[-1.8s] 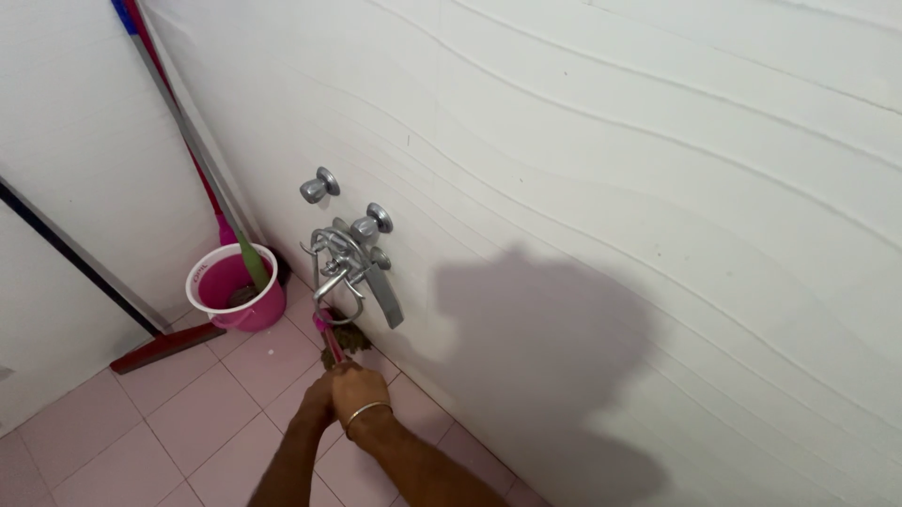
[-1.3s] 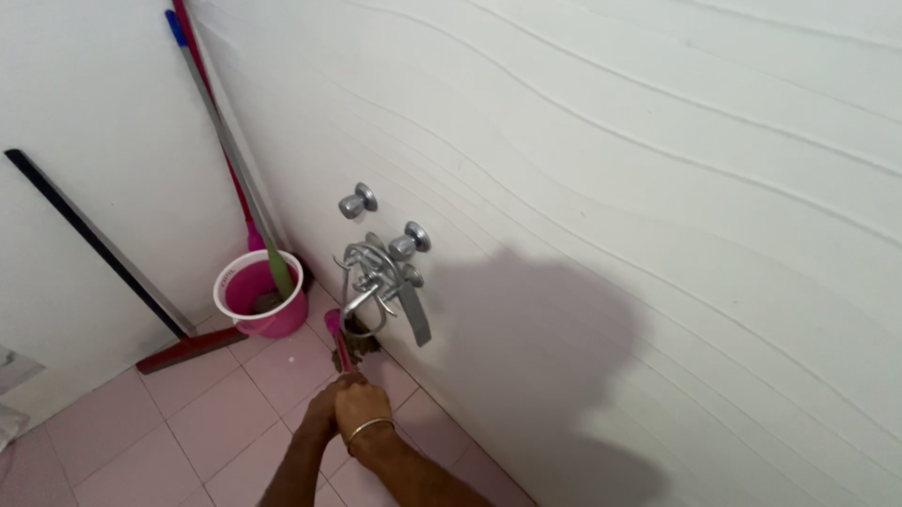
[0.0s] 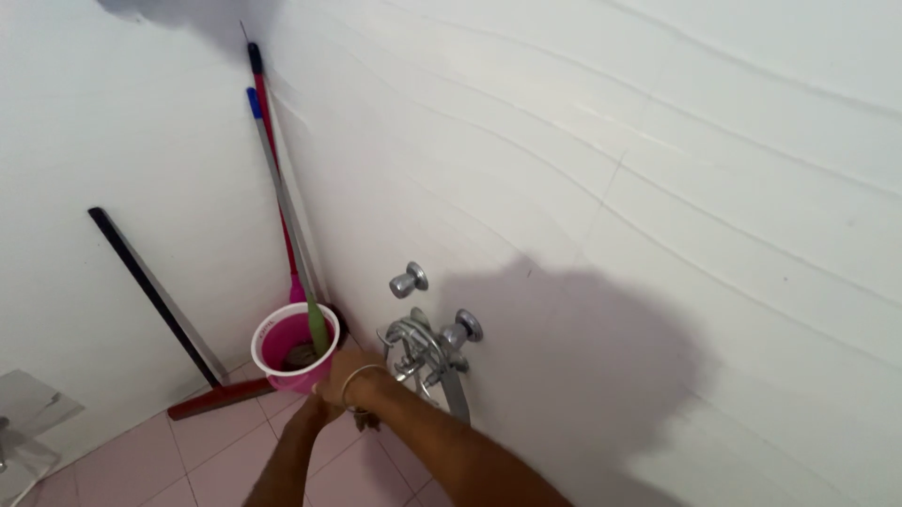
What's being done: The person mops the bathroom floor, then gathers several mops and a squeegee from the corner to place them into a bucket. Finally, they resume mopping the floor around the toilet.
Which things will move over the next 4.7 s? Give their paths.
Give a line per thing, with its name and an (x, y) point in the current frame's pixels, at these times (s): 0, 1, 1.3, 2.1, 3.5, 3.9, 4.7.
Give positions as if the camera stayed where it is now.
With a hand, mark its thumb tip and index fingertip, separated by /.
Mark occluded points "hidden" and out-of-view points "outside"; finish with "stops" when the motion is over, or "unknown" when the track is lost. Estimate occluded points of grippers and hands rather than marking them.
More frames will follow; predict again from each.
red-handled string mop with pink head: (338, 400) (301, 369) (271, 335) (236, 332) (181, 226) (254, 296) (264, 337)
left hand: (354, 392)/(355, 385) (283, 324)/(274, 329) (233, 251)/(225, 265) (180, 200)/(164, 197) outside (213, 188)/(199, 183) (255, 298)/(256, 289)
right hand: (320, 384)/(343, 383) (314, 386)/(323, 364) (281, 363)/(290, 326) (219, 305)/(230, 304) (123, 166)/(146, 152) (234, 264)/(245, 263) (246, 295)/(243, 281)

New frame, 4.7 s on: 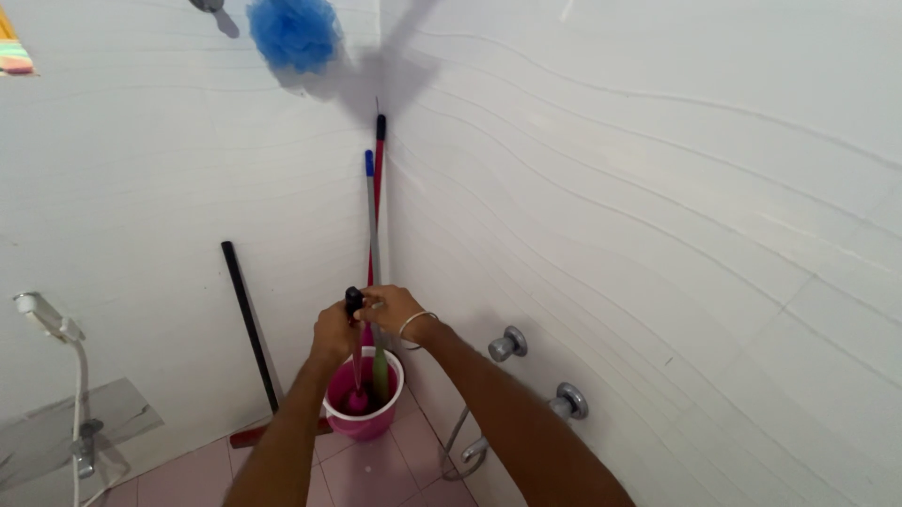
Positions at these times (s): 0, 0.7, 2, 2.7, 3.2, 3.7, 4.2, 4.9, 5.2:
red-handled string mop with pink head: (357, 355) (354, 362) (359, 353) (343, 333) (335, 332) (332, 329) (339, 317) (327, 293) (354, 337)
left hand: (358, 318)/(360, 310) (355, 327)/(357, 314) (356, 316)/(362, 304) (347, 303)/(349, 293) (345, 295)/(347, 285) (343, 288)/(341, 280) (350, 243)/(351, 231) (334, 194)/(324, 181) (360, 279)/(369, 262)
right hand: (357, 314)/(356, 301) (351, 322)/(358, 315) (354, 306)/(365, 307) (339, 285)/(350, 286) (334, 279)/(349, 279) (339, 279)/(349, 269) (344, 290)/(348, 279) (316, 257)/(338, 252) (357, 318)/(363, 315)

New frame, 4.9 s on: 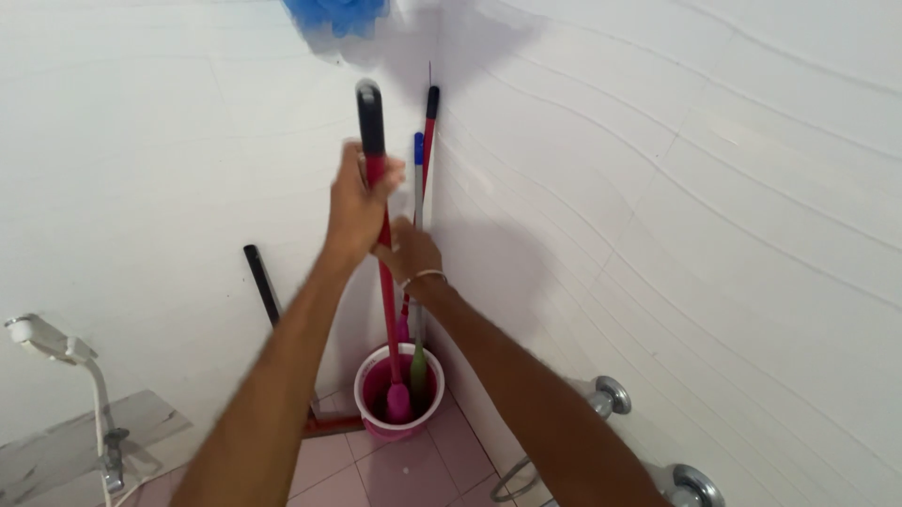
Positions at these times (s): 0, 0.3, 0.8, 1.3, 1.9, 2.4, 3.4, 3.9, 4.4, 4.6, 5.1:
red-handled string mop with pink head: (386, 286) (409, 327) (371, 271) (380, 298) (401, 292) (397, 299) (395, 271) (399, 340) (386, 265) (394, 296) (399, 336)
left hand: (397, 171)/(384, 156) (419, 267)/(427, 246) (380, 164)/(347, 135) (385, 224)/(383, 204) (411, 210)/(400, 182) (410, 211)/(397, 194) (399, 178)/(402, 150) (416, 283)/(407, 274) (396, 149)/(388, 107) (407, 191)/(395, 178) (416, 267)/(402, 251)
right hand: (366, 242)/(388, 234) (406, 303)/(410, 299) (380, 215)/(371, 208) (361, 253)/(371, 255) (397, 240)/(401, 252) (384, 242)/(396, 240) (375, 220)/(402, 216) (395, 305)/(392, 300) (381, 190)/(389, 192) (387, 214)/(400, 212) (393, 298)/(395, 296)

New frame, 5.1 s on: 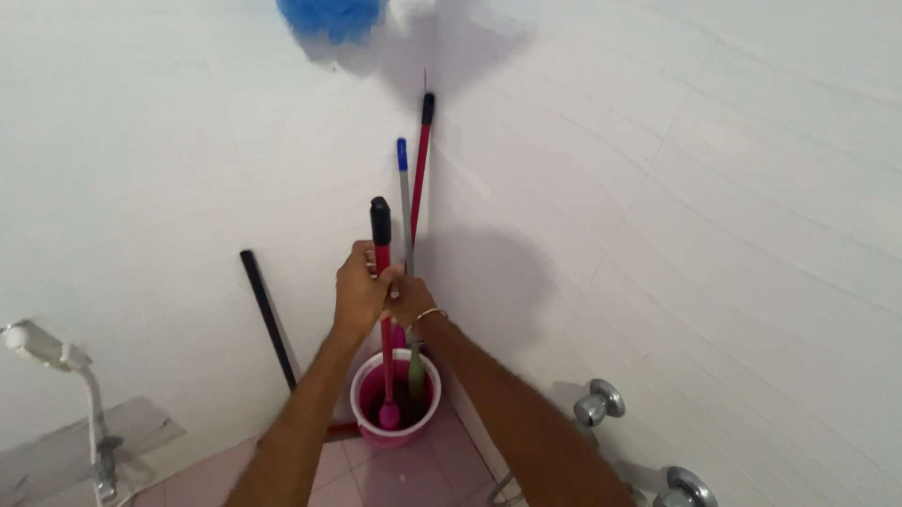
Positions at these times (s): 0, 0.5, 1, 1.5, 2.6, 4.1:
red-handled string mop with pink head: (386, 335) (378, 288) (380, 346) (369, 291) (344, 284) (387, 289)
left hand: (400, 266)/(386, 251) (366, 184)/(363, 153) (389, 287)/(391, 267) (377, 182)/(354, 134) (329, 174)/(323, 155) (384, 191)/(388, 159)
right hand: (378, 298)/(381, 295) (350, 223)/(373, 224) (375, 328)/(376, 322) (355, 228)/(361, 239) (324, 256)/(331, 243) (358, 213)/(371, 213)

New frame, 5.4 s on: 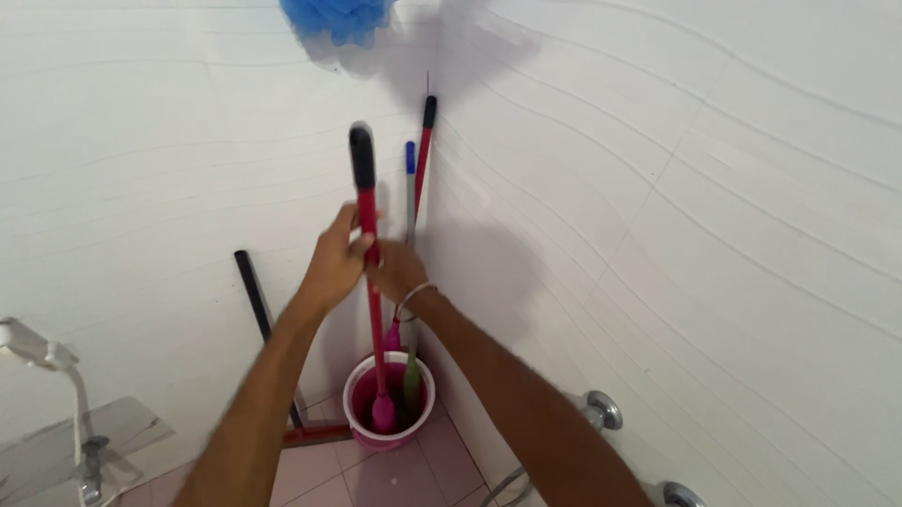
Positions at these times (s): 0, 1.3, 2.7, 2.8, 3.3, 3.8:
red-handled string mop with pink head: (375, 304) (364, 325) (379, 348) (378, 344) (343, 281) (381, 342)
left hand: (368, 234)/(374, 212) (362, 257)/(360, 239) (386, 295)/(386, 286) (386, 287)/(376, 274) (342, 195)/(319, 173) (394, 287)/(378, 275)
right hand: (359, 262)/(364, 265) (355, 294)/(355, 284) (373, 333)/(377, 329) (373, 329)/(380, 327) (334, 236)/(347, 233) (365, 303)/(370, 310)

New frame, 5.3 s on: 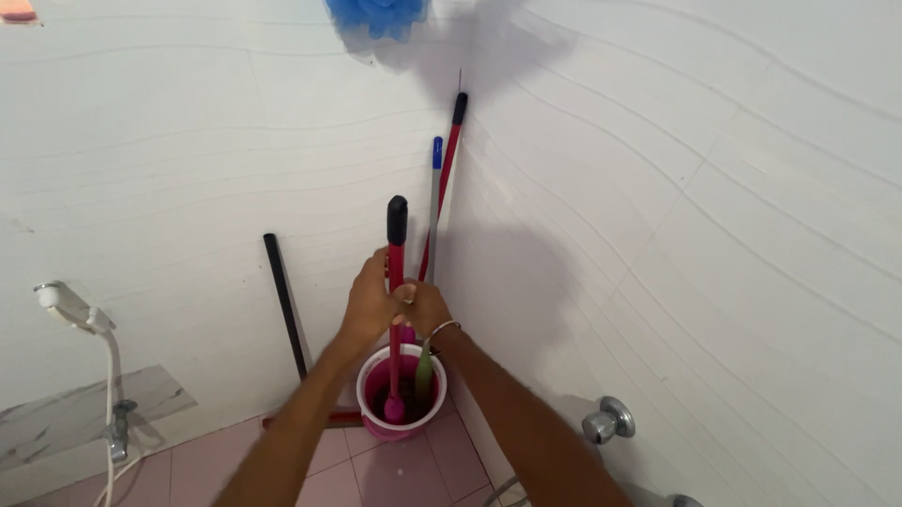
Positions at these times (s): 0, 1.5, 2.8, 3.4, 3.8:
red-handled string mop with pink head: (395, 327) (398, 334) (417, 335) (399, 277) (393, 336)
left hand: (407, 286)/(400, 254) (408, 282)/(393, 267) (431, 289)/(421, 275) (407, 203)/(409, 183) (400, 287)/(404, 278)
right hand: (391, 301)/(388, 301) (391, 312)/(397, 309) (413, 315)/(411, 304) (388, 232)/(400, 225) (383, 312)/(384, 312)

